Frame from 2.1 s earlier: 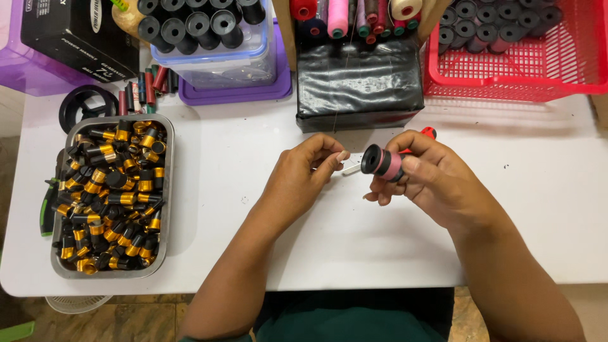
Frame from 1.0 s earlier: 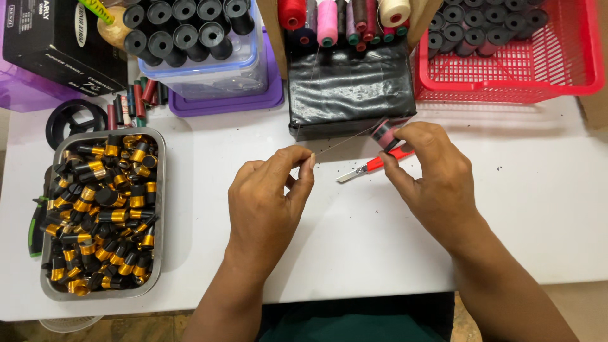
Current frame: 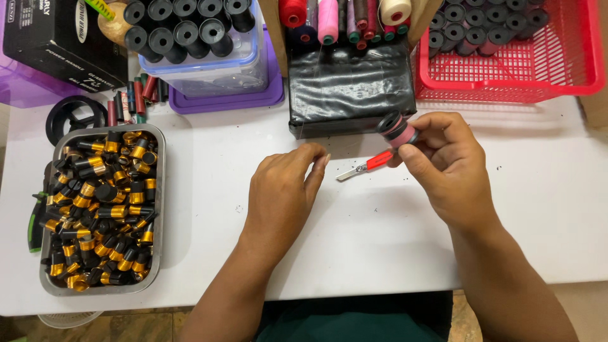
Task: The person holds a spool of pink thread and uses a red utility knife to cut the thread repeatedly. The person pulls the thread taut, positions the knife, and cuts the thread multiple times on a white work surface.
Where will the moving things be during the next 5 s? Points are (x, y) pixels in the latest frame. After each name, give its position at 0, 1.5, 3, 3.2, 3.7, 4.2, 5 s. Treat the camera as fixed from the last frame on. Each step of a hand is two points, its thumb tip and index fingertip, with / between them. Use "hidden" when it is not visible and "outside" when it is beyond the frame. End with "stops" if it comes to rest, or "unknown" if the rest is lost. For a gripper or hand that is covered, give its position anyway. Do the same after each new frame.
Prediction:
black spool with pink thread: (399, 132) (365, 223) (406, 127) (408, 126) (400, 134) (384, 156) (366, 161)
left hand: (321, 160)/(319, 161) (318, 156)/(324, 146) (313, 155)/(314, 156) (318, 157)/(317, 159) (326, 159)/(326, 162) (329, 161)/(331, 159) (294, 150)/(285, 134)
right hand: (405, 148)/(413, 129) (382, 218)/(364, 211) (401, 145)/(424, 126) (401, 147)/(428, 124) (418, 148)/(413, 131) (407, 162)/(393, 152) (371, 181)/(372, 158)

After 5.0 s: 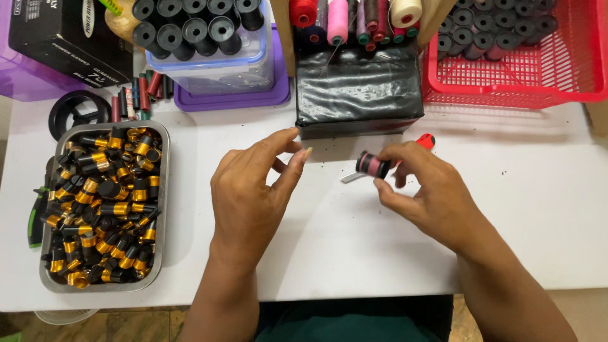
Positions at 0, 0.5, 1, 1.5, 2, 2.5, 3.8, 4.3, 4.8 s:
black spool with pink thread: (373, 165) (405, 133) (400, 139) (407, 137) (436, 122) (441, 125) (407, 153) (377, 206) (376, 157)
left hand: (303, 153)/(295, 136) (315, 160)/(313, 165) (287, 145)/(286, 143) (291, 148)/(291, 146) (318, 154)/(318, 153) (330, 156)/(331, 157) (340, 159)/(341, 156) (330, 155)/(331, 152) (320, 153)/(322, 154)
right hand: (379, 186)/(380, 162) (409, 147)/(414, 134) (415, 151)/(397, 147) (415, 149)/(402, 143) (438, 136)/(441, 128) (432, 141)/(461, 125) (433, 163)/(414, 153) (395, 210)/(383, 190) (376, 175)/(381, 158)

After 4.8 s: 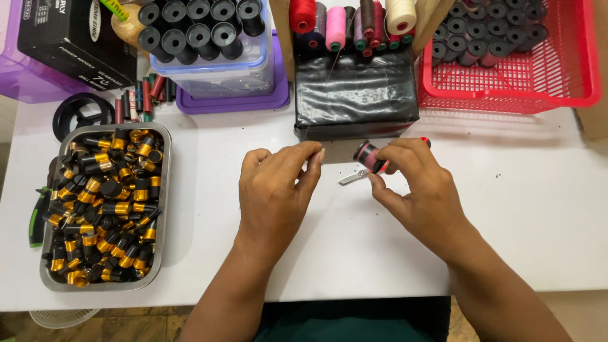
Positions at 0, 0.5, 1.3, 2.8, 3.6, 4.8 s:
black spool with pink thread: (371, 157) (382, 145) (404, 139) (414, 132) (427, 129) (431, 137)
left hand: (317, 153)/(318, 153) (320, 159)/(324, 162) (316, 158)/(316, 153) (340, 182)/(343, 185) (355, 196)/(360, 195) (367, 203)/(369, 203)
right hand: (372, 175)/(376, 158) (391, 156)/(390, 148) (405, 150)/(411, 144) (415, 147)/(421, 123) (431, 140)/(433, 109) (422, 145)/(421, 122)

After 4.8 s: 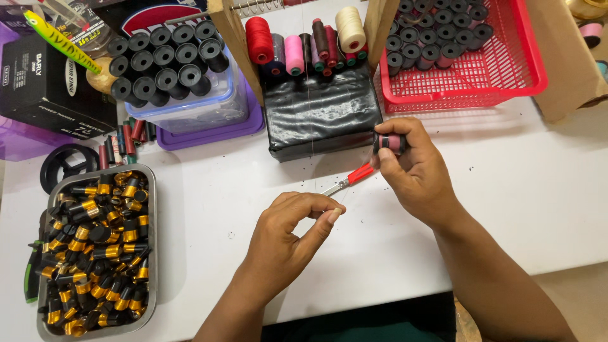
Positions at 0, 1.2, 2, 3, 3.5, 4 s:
black spool with pink thread: (389, 143) (383, 143) (359, 160) (354, 158) stops
left hand: (335, 215)/(339, 215) (293, 170)/(291, 152) (325, 161)/(346, 158) (341, 165)/(347, 157) (344, 162)/(347, 151) (345, 163)/(347, 153)
right hand: (382, 152)/(379, 131) (379, 156)/(382, 124) (354, 173)/(363, 148) (353, 170)/(357, 145) (348, 175)/(344, 145) (348, 171)/(346, 147)

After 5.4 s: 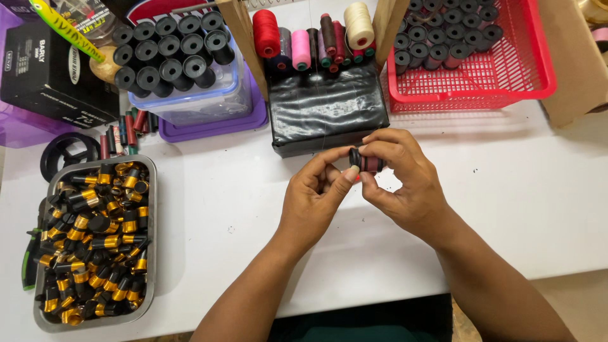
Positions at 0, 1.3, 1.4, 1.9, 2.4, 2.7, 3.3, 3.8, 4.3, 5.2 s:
black spool with pink thread: (367, 161) (358, 158) (358, 158) (362, 156) (367, 159) (367, 158) (364, 151) (361, 149) (358, 154) (363, 158)
left hand: (354, 171)/(352, 149) (345, 161)/(346, 154) (346, 161)/(346, 155) (351, 168)/(348, 149) (355, 174)/(351, 146) (353, 173)/(350, 145) (350, 169)/(348, 146) (338, 166)/(346, 146) (342, 165)/(345, 145) (356, 172)/(349, 153)
right hand: (363, 172)/(362, 148) (357, 167)/(359, 142) (356, 168)/(360, 142) (361, 167)/(365, 144) (369, 166)/(371, 146) (370, 163)/(366, 146) (374, 164)/(372, 135) (371, 167)/(373, 138) (371, 161)/(364, 139) (365, 158)/(359, 145)

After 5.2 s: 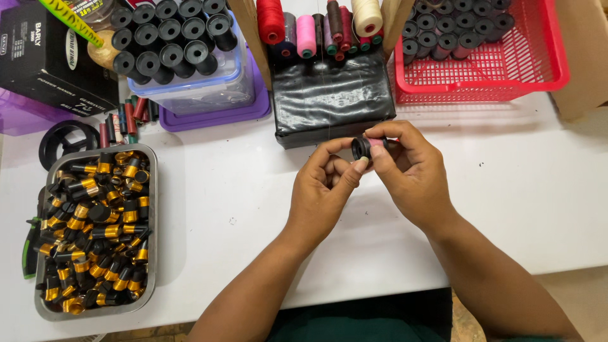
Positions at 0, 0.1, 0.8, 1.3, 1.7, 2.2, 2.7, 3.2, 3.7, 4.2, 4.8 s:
black spool with pink thread: (370, 148) (370, 148) (365, 146) (361, 145) (362, 146) (358, 147) (359, 148) (358, 146) stops
left hand: (362, 162)/(355, 143) (363, 163)/(356, 143) (354, 157)/(352, 146) (353, 153)/(350, 138) (350, 152)/(351, 145) (347, 151)/(347, 139) (346, 148)/(349, 147) (347, 150)/(348, 141) (344, 149)/(350, 142) (347, 150)/(347, 136) (343, 145)/(349, 144)
right hand: (372, 148)/(366, 134) (374, 149)/(366, 135) (367, 157)/(365, 132) (371, 152)/(360, 130) (359, 162)/(359, 131) (370, 154)/(359, 128) (358, 160)/(357, 133) (364, 160)/(356, 130) (359, 160)/(357, 131) (360, 161)/(360, 122) (367, 153)/(363, 121)

